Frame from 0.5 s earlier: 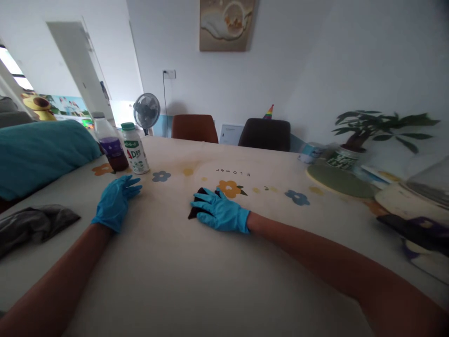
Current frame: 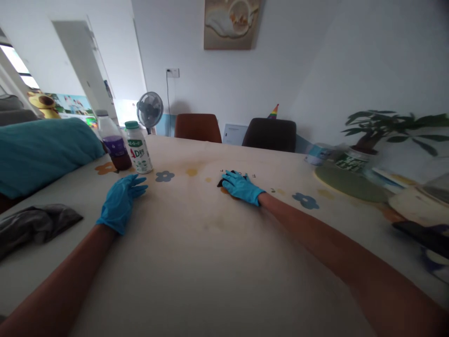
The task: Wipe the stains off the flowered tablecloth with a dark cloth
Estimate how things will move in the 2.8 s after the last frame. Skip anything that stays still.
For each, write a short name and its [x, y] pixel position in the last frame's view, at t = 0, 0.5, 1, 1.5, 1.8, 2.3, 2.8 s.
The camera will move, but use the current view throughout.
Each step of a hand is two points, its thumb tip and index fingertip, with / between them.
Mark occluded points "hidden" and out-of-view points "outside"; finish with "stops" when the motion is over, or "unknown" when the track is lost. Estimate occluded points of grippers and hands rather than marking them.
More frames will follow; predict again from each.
small dark wiping cloth: [224, 182] [199, 160] [178, 172] [203, 213] [245, 202] [262, 219] [177, 200]
right hand: [223, 184]/[219, 181] [195, 158]/[194, 158] [169, 176]/[168, 171] [201, 229]/[194, 212] [245, 215]/[237, 203] [263, 234]/[250, 223] [177, 205]/[170, 197]

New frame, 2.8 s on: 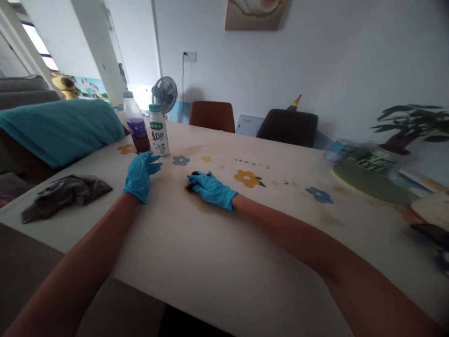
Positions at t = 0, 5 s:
small dark wiping cloth: [193, 183] [178, 148]
left hand: [146, 155]/[151, 154] [158, 156]/[161, 157]
right hand: [193, 187]/[186, 180] [175, 150]/[172, 146]

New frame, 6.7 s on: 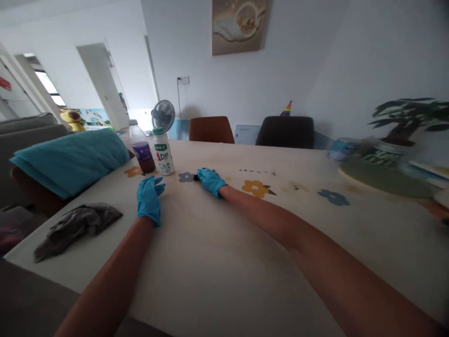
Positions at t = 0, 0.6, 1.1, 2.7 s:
small dark wiping cloth: [199, 176] [173, 179] [215, 211] [169, 209]
left hand: [152, 181]/[154, 178] [148, 179]/[149, 176] [149, 181]/[151, 177] [139, 180]/[141, 176]
right hand: [200, 176]/[195, 175] [170, 182]/[170, 181] [217, 217]/[206, 217] [163, 222]/[157, 217]

